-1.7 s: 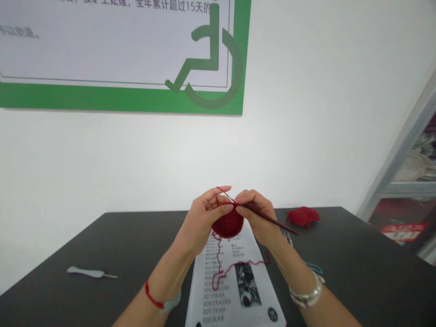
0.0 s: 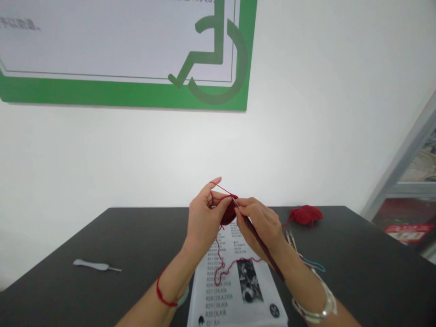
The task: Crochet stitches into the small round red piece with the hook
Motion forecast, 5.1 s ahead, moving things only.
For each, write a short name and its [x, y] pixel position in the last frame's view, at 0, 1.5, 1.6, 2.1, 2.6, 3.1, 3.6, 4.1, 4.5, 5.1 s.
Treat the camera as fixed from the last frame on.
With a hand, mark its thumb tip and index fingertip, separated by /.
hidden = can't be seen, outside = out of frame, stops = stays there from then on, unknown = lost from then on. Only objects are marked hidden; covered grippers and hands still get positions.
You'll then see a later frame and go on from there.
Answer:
small round red crochet piece: [228, 211] [228, 214] [230, 215] [223, 216] [219, 222] [216, 220] [217, 221] [226, 214] [234, 216] [230, 215]
crochet hook with dark red handle: [254, 233] [266, 216] [257, 229] [276, 210] [281, 211] [277, 210] [287, 209] [282, 211] [271, 220] [283, 215]
left hand: [234, 197]/[223, 178] [238, 200]/[230, 176] [240, 200]/[231, 178] [234, 201]/[229, 182] [233, 210]/[235, 193] [231, 211]/[233, 194] [233, 210]/[233, 193] [235, 199]/[234, 192] [241, 202]/[238, 198] [237, 199]/[234, 199]
right hand: [239, 211]/[236, 221] [239, 205]/[244, 209] [237, 209]/[239, 217] [248, 205]/[255, 206] [253, 214]/[262, 214] [249, 214]/[259, 214] [253, 208]/[262, 209] [252, 200]/[257, 201] [242, 203]/[247, 204] [251, 201]/[256, 206]

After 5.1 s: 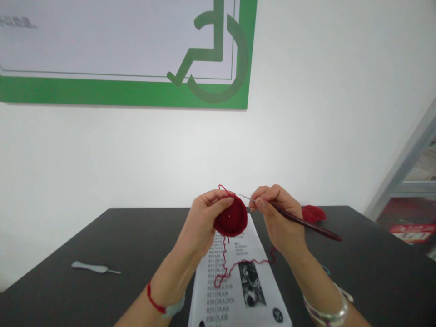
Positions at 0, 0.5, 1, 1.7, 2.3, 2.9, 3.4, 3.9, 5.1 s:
crochet hook with dark red handle: [288, 215] [284, 216] [285, 217] [284, 217] [285, 218] [278, 208] [271, 204] [269, 203] [269, 207]
left hand: [238, 199]/[236, 199] [238, 200]/[236, 199] [238, 200]/[236, 199] [238, 200]/[236, 199] [238, 201]/[237, 201] [238, 202]/[235, 202] [240, 203]/[236, 204] [243, 207]/[238, 187] [237, 203]/[232, 179]
right hand: [253, 201]/[258, 206] [249, 204]/[254, 210] [249, 205]/[255, 210] [247, 206]/[254, 210] [246, 210]/[251, 213] [245, 203]/[252, 206] [248, 199]/[257, 204] [248, 194]/[257, 205] [247, 202]/[250, 203]

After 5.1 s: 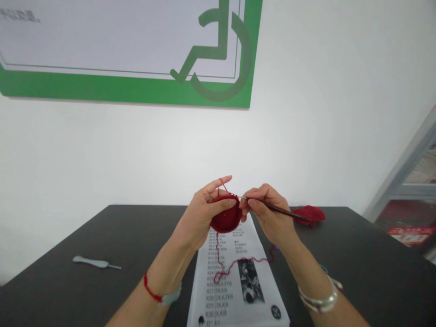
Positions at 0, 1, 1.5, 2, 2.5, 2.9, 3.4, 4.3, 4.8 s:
small round red crochet piece: [225, 213] [222, 221] [230, 214] [229, 212] [228, 212] [229, 210] [229, 213] [223, 203] [231, 210]
crochet hook with dark red handle: [271, 206] [275, 204] [269, 199] [279, 202] [282, 217] [279, 219] [262, 221] [272, 226] [272, 203]
left hand: [239, 201]/[234, 178] [238, 211]/[240, 194] [243, 204]/[239, 184] [240, 201]/[236, 182] [238, 198]/[233, 180] [236, 196]/[231, 178] [240, 200]/[233, 179] [225, 195]/[228, 173] [235, 198]/[234, 176]
right hand: [249, 201]/[252, 202] [259, 206]/[265, 208] [254, 192]/[256, 200] [258, 198]/[264, 204] [250, 205]/[255, 211] [248, 204]/[251, 212] [239, 209]/[239, 213] [244, 209]/[245, 215] [250, 200]/[255, 204]

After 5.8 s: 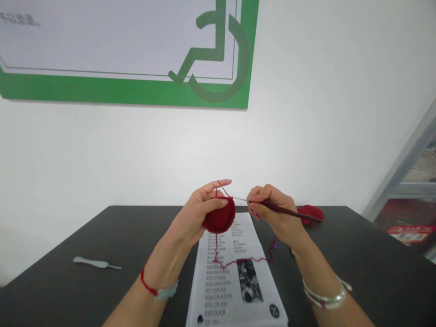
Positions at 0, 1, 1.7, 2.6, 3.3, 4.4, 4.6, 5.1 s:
small round red crochet piece: [219, 215] [215, 227] [222, 220] [219, 222] [222, 223] [224, 213] stops
crochet hook with dark red handle: [276, 208] [281, 214] [281, 209] [281, 210] [271, 201] [262, 201] [268, 200] [280, 208]
left hand: [232, 202]/[231, 183] [229, 219]/[238, 202] [235, 208]/[236, 186] [236, 214]/[237, 195] [239, 211]/[238, 187] [236, 203]/[235, 185] [240, 201]/[237, 186] [234, 198]/[232, 182]
right hand: [248, 206]/[254, 206] [253, 218]/[261, 218] [250, 208]/[258, 208] [252, 214]/[262, 212] [252, 200]/[261, 204] [248, 194]/[254, 204] [250, 192]/[255, 202] [252, 200]/[259, 206]

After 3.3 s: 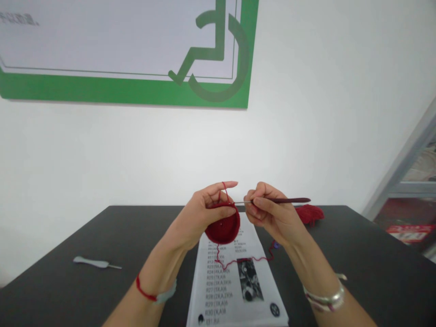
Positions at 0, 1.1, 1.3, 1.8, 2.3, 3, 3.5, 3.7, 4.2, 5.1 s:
small round red crochet piece: [223, 223] [224, 212] [227, 210] [226, 211] [225, 210] [229, 214] [223, 204] [220, 202] [222, 205] [228, 214]
crochet hook with dark red handle: [271, 201] [263, 201] [269, 200] [280, 207] [277, 223] [257, 226] [268, 204] [261, 227] [272, 199] [250, 225]
left hand: [239, 210]/[239, 186] [237, 203]/[236, 184] [240, 201]/[237, 186] [234, 198]/[233, 182] [233, 195]/[230, 180] [240, 201]/[237, 184] [225, 192]/[226, 174] [222, 193]/[230, 181] [225, 196]/[233, 196] [238, 199]/[235, 179]
right hand: [253, 199]/[262, 203] [248, 194]/[254, 203] [250, 192]/[256, 202] [252, 200]/[259, 205] [245, 204]/[250, 212] [238, 210]/[235, 217] [243, 198]/[246, 204] [240, 210]/[241, 216] [250, 196]/[257, 201] [238, 209]/[237, 215]

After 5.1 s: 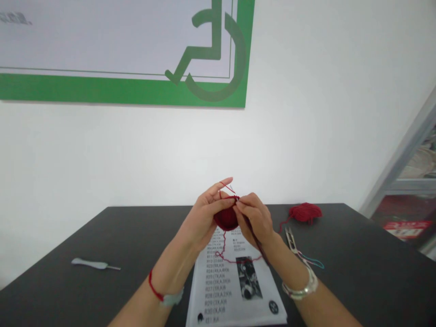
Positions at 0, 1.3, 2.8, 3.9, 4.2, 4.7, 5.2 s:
small round red crochet piece: [227, 213] [223, 216] [226, 208] [222, 206] [221, 202] [228, 213] [225, 213]
crochet hook with dark red handle: [249, 224] [267, 199] [266, 230] [268, 212] [267, 217] [266, 199] [265, 216]
left hand: [237, 199]/[233, 179] [233, 206]/[235, 189] [228, 196]/[229, 183] [226, 194]/[225, 173] [222, 196]/[235, 182] [231, 199]/[233, 177] [237, 199]/[235, 181]
right hand: [237, 208]/[236, 215] [252, 201]/[258, 205] [241, 207]/[242, 216] [240, 201]/[245, 204] [242, 205]/[245, 209] [246, 198]/[252, 202] [241, 206]/[243, 209]

